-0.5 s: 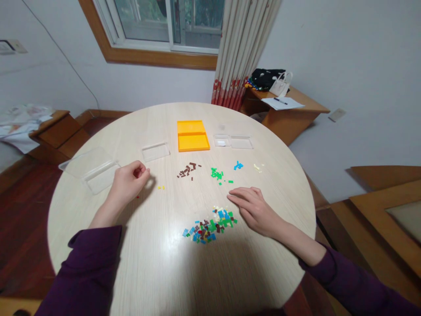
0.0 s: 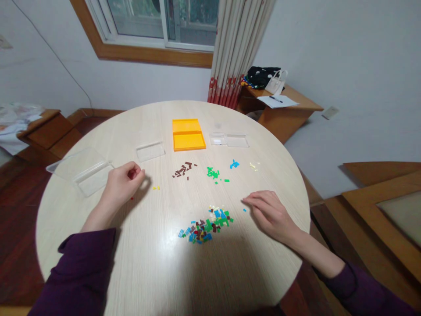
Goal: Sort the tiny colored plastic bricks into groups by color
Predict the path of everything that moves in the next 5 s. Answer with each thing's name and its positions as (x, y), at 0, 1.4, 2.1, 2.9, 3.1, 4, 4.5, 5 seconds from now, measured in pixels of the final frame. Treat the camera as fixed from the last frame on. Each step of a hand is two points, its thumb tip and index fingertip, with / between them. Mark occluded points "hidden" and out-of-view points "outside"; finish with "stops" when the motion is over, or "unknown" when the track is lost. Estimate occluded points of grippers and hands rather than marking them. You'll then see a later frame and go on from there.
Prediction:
small green brick: hidden (229, 219) (222, 181) stops
right hand: (254, 204)/(242, 201) (239, 216)/(226, 214) (236, 185)/(224, 184) (238, 196)/(224, 192) (238, 193)/(223, 182) (247, 261)/(227, 249) (248, 210)/(232, 202) (243, 214)/(227, 205)

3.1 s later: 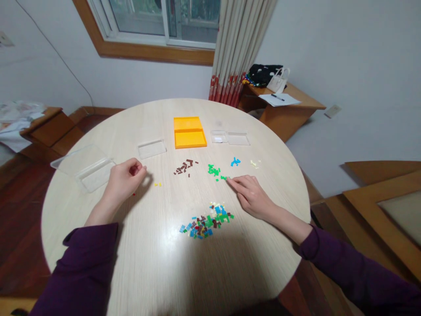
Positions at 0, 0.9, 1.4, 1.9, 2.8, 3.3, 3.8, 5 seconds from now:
small brown square brick: hidden (229, 214) (229, 214) (229, 214) (197, 181) (201, 184) (202, 189) (187, 181)
right hand: (239, 190)/(224, 179) (247, 256)/(228, 244) (248, 207)/(232, 199) (244, 211)/(228, 201) (206, 184)/(198, 185) (212, 178)/(201, 179) (212, 189)/(203, 192) (232, 202)/(220, 205)

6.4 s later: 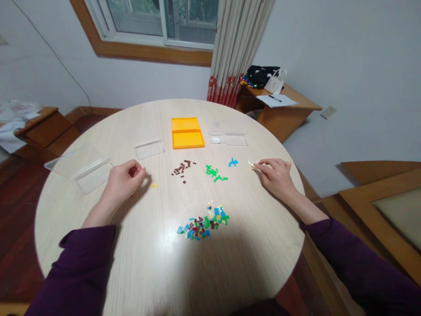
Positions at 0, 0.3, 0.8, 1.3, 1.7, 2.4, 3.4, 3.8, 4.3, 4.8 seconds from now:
tiny yellow brick: hidden hidden hidden hidden hidden hidden hidden (177, 196) (162, 196) (162, 196)
right hand: (261, 169)/(253, 168) (258, 167)/(255, 168) (229, 208)/(218, 207) (236, 204)/(224, 204) (235, 204)/(221, 202) (247, 195)/(232, 189) (235, 204)/(220, 200) (184, 199)/(182, 202) (214, 194)/(207, 200) (215, 204)/(207, 207)

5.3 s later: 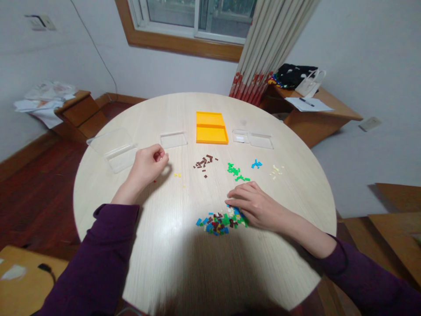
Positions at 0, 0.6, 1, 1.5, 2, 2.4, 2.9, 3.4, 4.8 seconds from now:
right hand: (237, 204)/(225, 205) (190, 181)/(183, 184) (232, 186)/(221, 190) (230, 198)/(224, 199) (230, 197)/(229, 201) (269, 196)/(264, 198) (296, 187)/(284, 184) (232, 207)/(227, 208) (209, 174)/(209, 179)

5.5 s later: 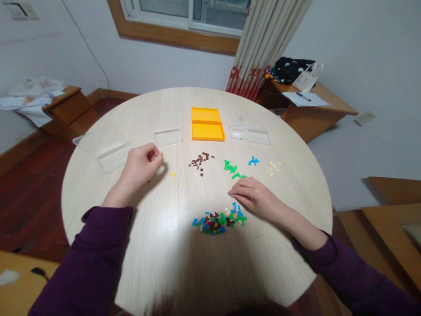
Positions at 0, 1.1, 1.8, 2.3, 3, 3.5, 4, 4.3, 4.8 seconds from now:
right hand: (231, 194)/(227, 197) (249, 197)/(244, 199) (248, 203)/(239, 204) (250, 205)/(242, 205) (255, 215)/(245, 217) (258, 212)/(247, 213) (263, 213)/(251, 213) (258, 224)/(243, 221) (261, 228)/(245, 226)

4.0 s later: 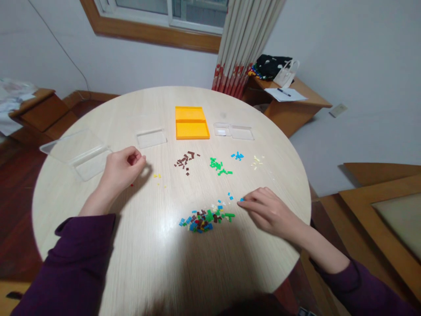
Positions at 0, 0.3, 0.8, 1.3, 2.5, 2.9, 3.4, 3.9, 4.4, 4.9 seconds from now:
green brick cluster: (230, 215) (228, 215) (231, 217) (235, 220) (237, 231) stops
right hand: (247, 207)/(236, 207) (243, 218)/(229, 216) (246, 221)/(231, 221) (248, 232)/(230, 230) (244, 203)/(231, 202) (244, 199)/(229, 195) (242, 207)/(230, 206) (244, 222)/(232, 208) (260, 224)/(251, 208) (256, 171)/(252, 167)

